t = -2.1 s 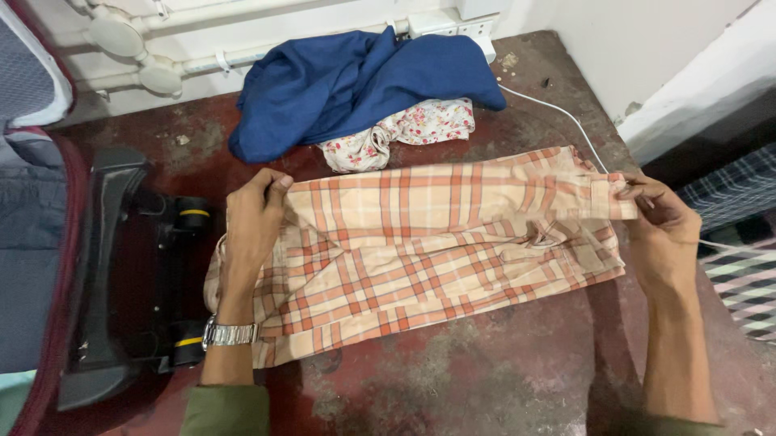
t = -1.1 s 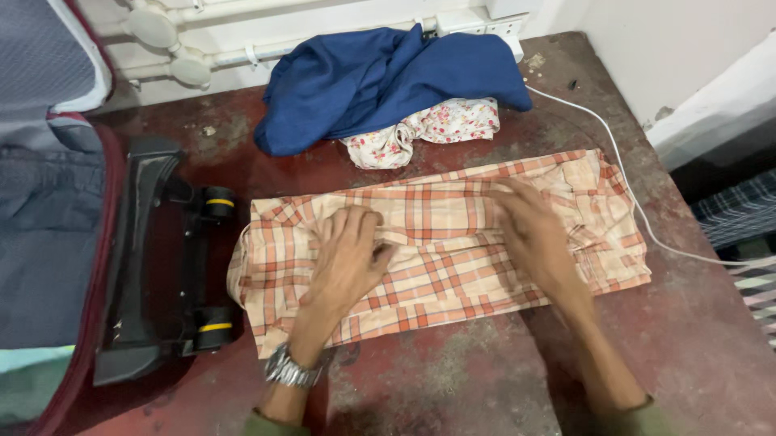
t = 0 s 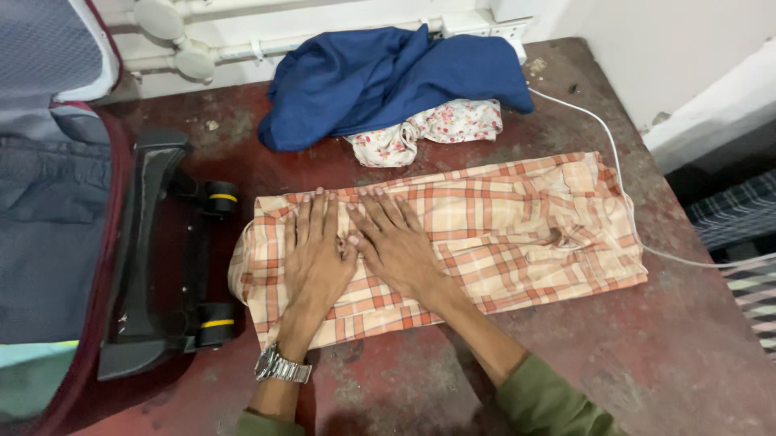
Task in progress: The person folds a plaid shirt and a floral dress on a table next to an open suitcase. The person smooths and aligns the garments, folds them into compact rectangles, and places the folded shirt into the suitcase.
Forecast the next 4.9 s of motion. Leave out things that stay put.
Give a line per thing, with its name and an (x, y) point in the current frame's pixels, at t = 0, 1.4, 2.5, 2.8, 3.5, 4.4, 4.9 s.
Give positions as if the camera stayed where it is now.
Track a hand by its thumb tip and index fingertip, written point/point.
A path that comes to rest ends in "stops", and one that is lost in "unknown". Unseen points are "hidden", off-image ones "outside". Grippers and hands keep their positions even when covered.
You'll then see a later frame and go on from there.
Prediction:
peach plaid shirt: (439, 247) (430, 251) (459, 260) (417, 264) (388, 259) (376, 255) (380, 250)
left hand: (349, 238)/(330, 194) (486, 216)/(495, 190) (552, 174)/(570, 145) (465, 184)/(477, 145) (407, 191)/(399, 179) (394, 180)/(377, 156) (399, 184)/(400, 166)
right hand: (357, 239)/(353, 204) (617, 244)/(621, 226) (593, 255)/(618, 209) (510, 268)/(528, 218) (497, 261)/(488, 236) (454, 244)/(454, 210) (472, 273)/(468, 250)

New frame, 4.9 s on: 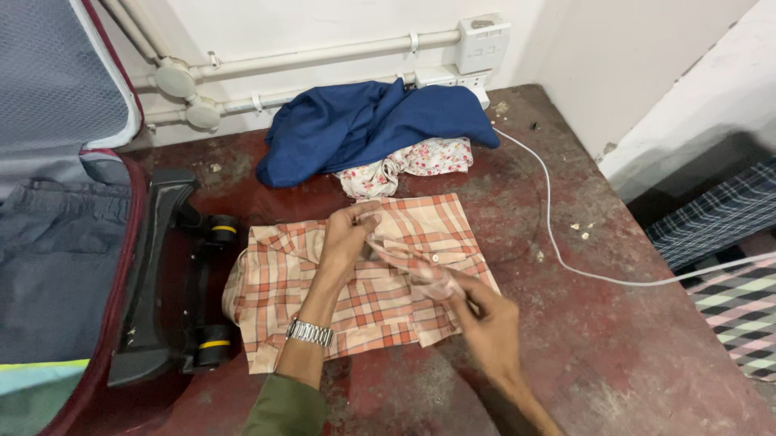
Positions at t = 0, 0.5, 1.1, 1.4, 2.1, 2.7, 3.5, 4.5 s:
peach plaid shirt: (361, 281) (360, 286) (361, 285) (364, 287) (361, 286) (364, 286) (426, 276) (381, 285)
left hand: (379, 222)/(381, 206) (374, 244)/(375, 223) (381, 231)/(381, 209) (369, 242)/(369, 221) (390, 267)/(384, 235) (383, 273)/(379, 238) (459, 323)/(456, 272) (421, 345)/(426, 327)
right hand: (446, 299)/(442, 279) (447, 309)/(434, 280) (447, 299)/(456, 294) (410, 349)/(415, 335) (461, 265)/(470, 240) (449, 273)/(447, 240) (505, 266)/(496, 210) (404, 297)/(395, 265)

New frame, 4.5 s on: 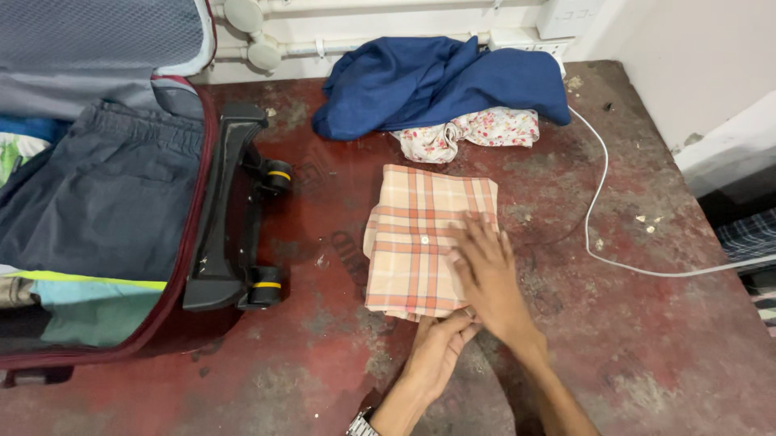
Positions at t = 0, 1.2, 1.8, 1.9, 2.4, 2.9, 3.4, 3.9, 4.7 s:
peach plaid shirt: (430, 245) (436, 257) (436, 248) (436, 250) (473, 165) (427, 253) (438, 246) stops
left hand: (465, 309)/(471, 293) (413, 218)/(410, 182) (388, 234)/(372, 207) (386, 234)/(374, 210) (371, 223)/(379, 213) (361, 235)/(349, 207) (382, 204)/(378, 192) (398, 228)/(420, 208) (428, 223)/(429, 214)
right hand: (457, 259)/(450, 226) (457, 227)/(461, 198) (485, 246)/(501, 228) (479, 244)/(483, 230) (502, 194)/(491, 154) (464, 266)/(449, 238) (484, 215)/(479, 198) (491, 219)/(489, 198) (458, 242)/(456, 240)

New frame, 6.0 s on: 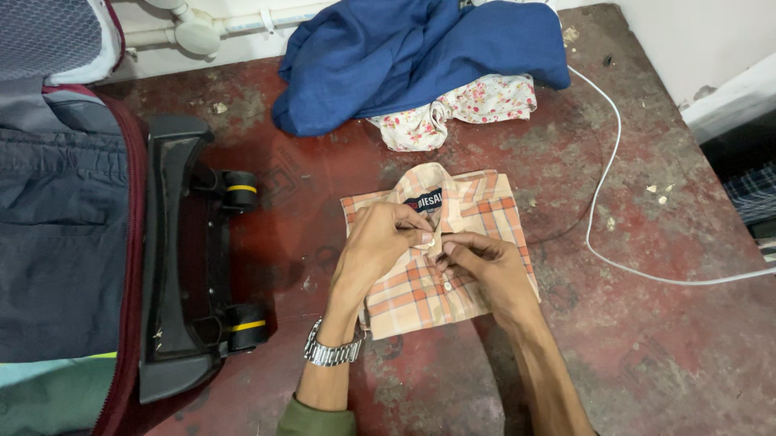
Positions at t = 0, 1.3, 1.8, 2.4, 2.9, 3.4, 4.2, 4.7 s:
left hand: (426, 235)/(427, 226) (427, 246)/(424, 237) (427, 247)/(421, 239) (425, 243)/(422, 236) (407, 230)/(411, 213) (361, 224)/(368, 205) (384, 264)/(386, 229) (363, 229)/(336, 202)
right hand: (449, 246)/(439, 243) (441, 251)/(435, 249) (436, 251)/(432, 253) (437, 259)/(438, 253) (461, 236)/(455, 223) (480, 242)/(468, 225) (423, 292)/(468, 227) (501, 224)/(516, 194)

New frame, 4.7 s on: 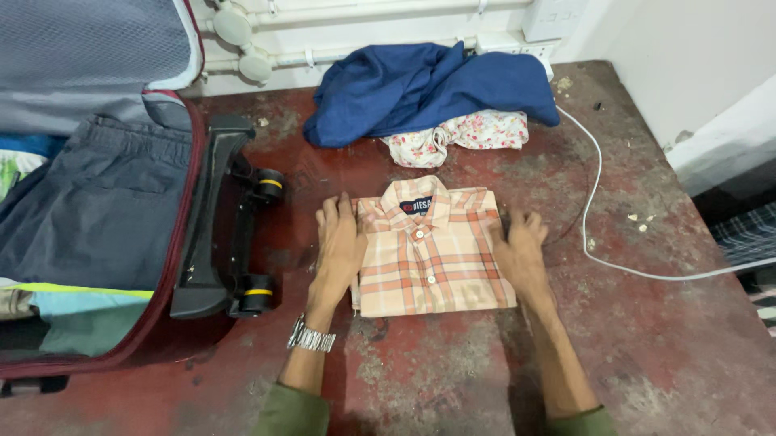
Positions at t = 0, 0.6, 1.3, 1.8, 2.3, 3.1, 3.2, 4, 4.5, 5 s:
peach plaid shirt: (430, 252) (427, 263) outside (42, 210) (78, 203) (83, 208) stops
white floral dress: (453, 136) (453, 136) (453, 136) (453, 136) (453, 136) (453, 136) (453, 136) (462, 134) (438, 241) (484, 165)
blue garment: (427, 91) (427, 91) (427, 91) (427, 91) (427, 91) (427, 91) (427, 91) (427, 91) (424, 141) (384, 116)
left hand: (368, 219)/(348, 195) (343, 223)/(332, 211) outside outside (38, 167)/(11, 125) (151, 157)/(111, 95) (253, 187)/(227, 135) (379, 168)/(372, 133) (381, 147)/(358, 115) (369, 154)/(359, 136)
right hand: (488, 225)/(503, 201) (494, 229)/(494, 215) (99, 162)/(95, 99) (99, 141)/(114, 120) (142, 250)/(101, 151) (218, 221)/(196, 172) (293, 223)/(284, 179) (426, 140)/(419, 114) (462, 275)/(445, 253) (570, 104)/(563, 85)

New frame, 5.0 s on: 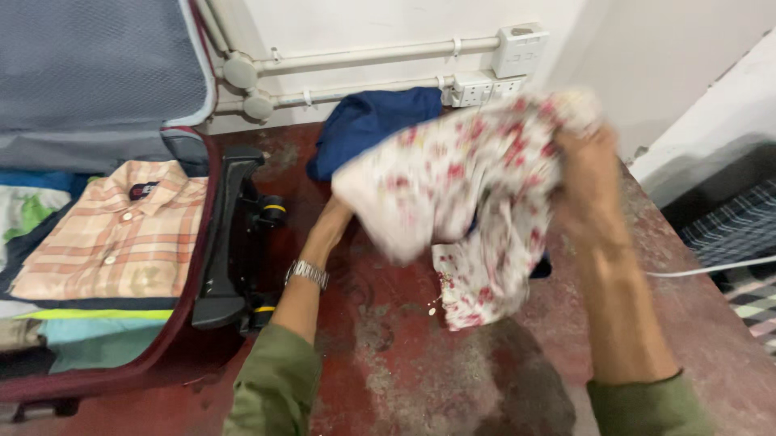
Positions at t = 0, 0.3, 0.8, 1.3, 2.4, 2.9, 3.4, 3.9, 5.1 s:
white floral dress: (479, 188) (451, 181) (431, 293) (432, 232) (454, 272) (452, 273) (430, 295) (439, 302) (437, 284)
left hand: (376, 183)/(365, 169) (326, 199)/(360, 201) (363, 233)/(339, 212) (332, 228)/(323, 208) (304, 233)/(333, 235) (285, 231)/(326, 225) (330, 253)/(334, 227) (322, 264)/(336, 222) (324, 260)/(314, 222)
right hand: (546, 131)/(540, 116) (481, 235)/(450, 194) (426, 294)/(425, 245) (526, 224)/(537, 198) (412, 222)/(409, 206) (378, 306)/(356, 290) (389, 286)/(375, 267) (425, 244)/(436, 237) (544, 263)/(554, 221)

